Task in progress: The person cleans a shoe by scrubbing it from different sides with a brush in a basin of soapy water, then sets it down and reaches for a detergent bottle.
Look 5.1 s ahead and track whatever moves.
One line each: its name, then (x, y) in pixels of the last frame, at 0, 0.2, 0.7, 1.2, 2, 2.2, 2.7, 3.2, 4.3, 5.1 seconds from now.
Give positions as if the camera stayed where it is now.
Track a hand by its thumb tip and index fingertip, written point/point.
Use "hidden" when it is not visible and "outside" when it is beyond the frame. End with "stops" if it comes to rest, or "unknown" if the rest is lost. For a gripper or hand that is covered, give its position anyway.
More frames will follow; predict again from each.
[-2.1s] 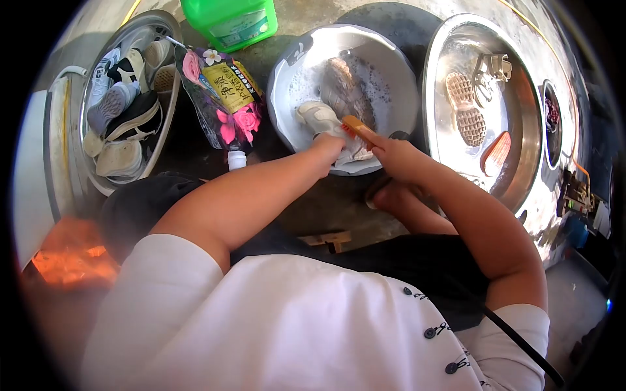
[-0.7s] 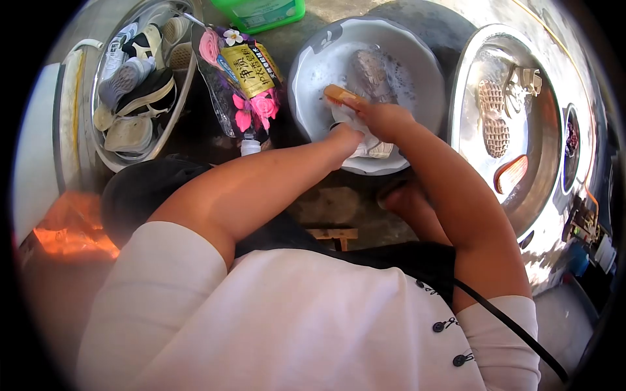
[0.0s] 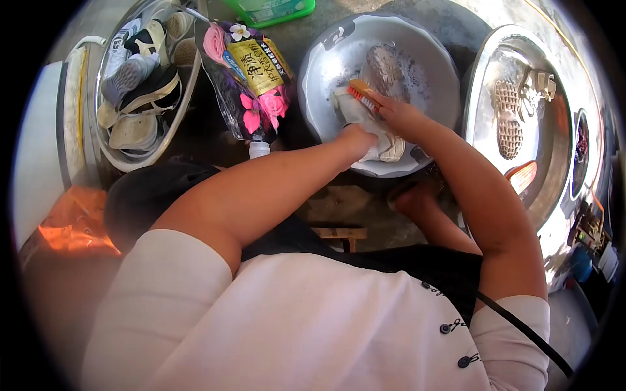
wooden scrub brush: (369, 98) (395, 122) (385, 121) (378, 117) (382, 114) (373, 103) (374, 96) (370, 85) (360, 82) (392, 125)
left hand: (376, 141)/(375, 142) (376, 141)/(374, 143) (375, 140)/(374, 141) (377, 139)/(378, 141) (371, 138)/(372, 139) (373, 137)/(372, 138) (373, 135)/(372, 136) (371, 120)/(372, 132) (370, 123)/(368, 136) (376, 129)/(378, 136)
right hand: (381, 110)/(367, 92) (411, 135)/(395, 113) (398, 135)/(384, 115) (396, 129)/(379, 113) (395, 133)/(382, 116) (386, 123)/(374, 105) (384, 113)/(375, 95) (377, 101)/(368, 86) (369, 101)/(361, 84) (409, 143)/(392, 123)

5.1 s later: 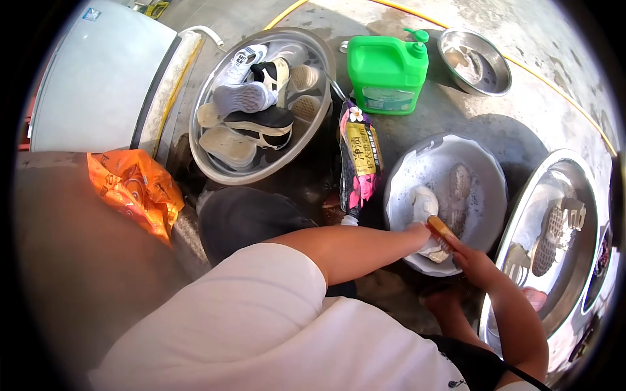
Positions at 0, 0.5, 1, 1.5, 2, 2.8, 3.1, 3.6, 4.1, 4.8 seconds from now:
white sneaker: (426, 220) (428, 220) (428, 219) (429, 220) (429, 218) (431, 216) (427, 211) (423, 212) (428, 211) (426, 207)
wooden scrub brush: (446, 236) (443, 232) (441, 228) (440, 219) (436, 196) (450, 246) (441, 197) (439, 182) (440, 182) (433, 196)
left hand: (432, 232)/(431, 238) (430, 235)/(430, 239) (429, 234)/(431, 237) (430, 232)/(426, 235) (432, 233)/(429, 233) (429, 233)/(426, 235) (431, 222)/(432, 226) (424, 209)/(420, 209) (431, 228)/(429, 214) (426, 241)/(427, 239)
right hand: (454, 253)/(446, 233) (450, 248)/(443, 230) (448, 248)/(442, 229) (446, 240)/(443, 219) (437, 217)/(437, 197) (453, 267)/(453, 247) (438, 212)/(440, 195) (437, 201)/(434, 182) (440, 199)/(437, 183) (441, 209)/(435, 194)

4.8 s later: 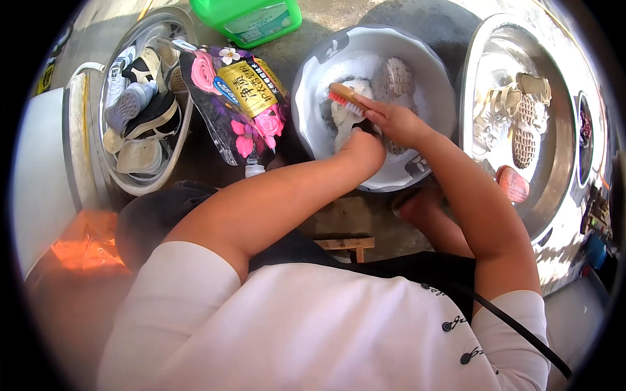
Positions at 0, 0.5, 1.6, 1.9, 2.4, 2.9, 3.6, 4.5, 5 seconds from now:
white sneaker: (352, 117) (348, 114) (353, 116) (349, 127) (383, 123) (341, 55) (413, 12) outside outside
wooden scrub brush: (352, 101) (345, 113) (371, 91) (370, 101) (459, 110) (473, 153) (433, 136) (437, 46) (427, 39)
left hand: (369, 156)/(369, 153) (368, 159)/(371, 146) (366, 159)/(367, 150) (355, 173)/(353, 163) (327, 98)/(353, 117) (301, 39)/(351, 34) (426, 50)/outside outside outside
right hand: (368, 112)/(354, 98) (364, 122)/(345, 109) (375, 111)/(378, 85) (365, 136)/(380, 98) (441, 153)/(477, 68) (494, 205)/(496, 121) (414, 168)/(423, 96) (447, 54)/(420, 18) (448, 69)/(420, 27)

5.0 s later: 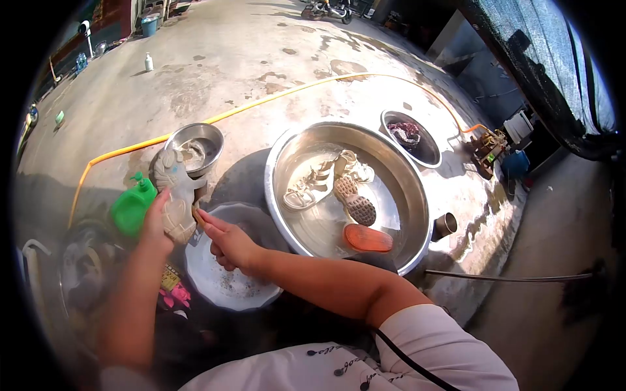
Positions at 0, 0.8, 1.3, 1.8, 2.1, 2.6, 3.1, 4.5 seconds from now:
white sneaker: (178, 194) (198, 214) (188, 213) (172, 211) (174, 209) (197, 206) (180, 204) (182, 211)
wooden scrub brush: (200, 219) (219, 221) (213, 224) (195, 226) (195, 233) (221, 216) (203, 230) (218, 239)
left hand: (165, 188)/(179, 188) (186, 203)/(198, 203) (173, 201)/(186, 200) (161, 199)/(175, 198) (161, 200)/(174, 199) (179, 197)/(193, 196) (169, 195)/(182, 194) (171, 207)/(177, 199)
right hand: (206, 227)/(200, 213) (215, 216)/(211, 204) (212, 229)/(202, 218) (204, 239)/(195, 223) (203, 248)/(196, 230) (211, 212)/(209, 194) (204, 245)/(203, 227) (235, 241)/(221, 233)

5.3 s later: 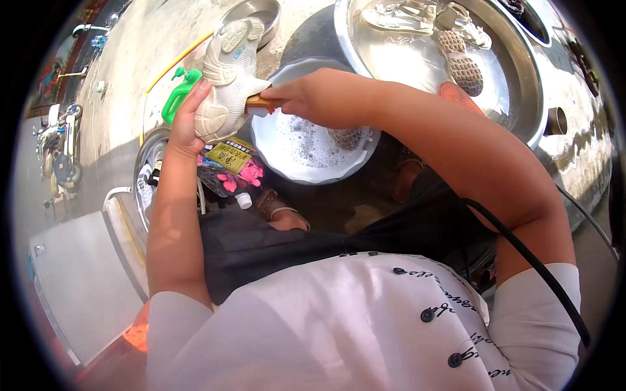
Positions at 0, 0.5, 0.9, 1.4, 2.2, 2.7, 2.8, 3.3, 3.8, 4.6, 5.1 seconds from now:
white sneaker: (228, 80) (212, 76) (221, 86) (227, 83) (236, 79) (228, 69) (232, 73) (235, 79) (244, 84) (239, 81) (226, 70)
wooden scrub brush: (264, 102) (266, 90) (265, 114) (265, 101) (270, 92) (288, 125) (290, 131) (295, 115) (287, 95) (276, 97) (286, 132)
left hand: (205, 82)/(223, 71) (186, 84)/(208, 71) (197, 86)/(217, 75) (210, 83)/(225, 69) (218, 83)/(226, 70) (205, 82)/(219, 66) (209, 83)/(222, 66) (216, 90)/(225, 78) (226, 87)/(233, 78) (220, 84)/(228, 74) (200, 83)/(215, 70)
right hand: (290, 101)/(267, 92) (305, 81)/(288, 84) (296, 107)/(279, 109) (301, 112)/(273, 100) (302, 101)/(279, 91) (271, 106)/(253, 120) (281, 125)/(266, 124) (281, 96)/(262, 102) (308, 109)/(294, 96) (307, 110)/(287, 96) (270, 120)/(254, 131)

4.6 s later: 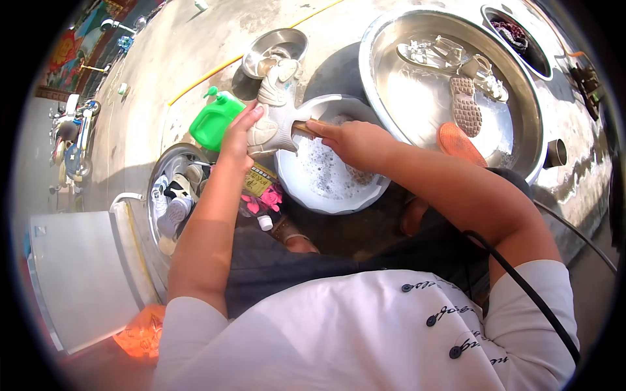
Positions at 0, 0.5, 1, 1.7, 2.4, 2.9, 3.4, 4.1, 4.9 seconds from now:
white sneaker: (275, 109) (266, 98) (273, 112) (275, 114) (269, 109) (265, 102) (272, 120) (263, 110) (275, 127)
wooden scrub brush: (308, 128) (321, 159) (327, 162) (306, 150) (312, 121) (320, 165) (307, 163) (279, 119) (277, 106)
left hand: (260, 109)/(264, 101) (243, 105)/(255, 95) (251, 116)/(259, 110) (255, 115)/(259, 108) (251, 112)/(260, 109) (238, 108)/(251, 100) (249, 121)/(255, 112) (245, 113)/(252, 110) (252, 124)/(270, 122)
right hand: (335, 143)/(318, 129) (309, 147)/(292, 155) (313, 150)/(299, 147) (314, 158)/(296, 145) (333, 133)/(312, 120) (307, 151)/(291, 161) (311, 166)/(299, 164) (306, 145)/(292, 121) (313, 128)/(288, 113)

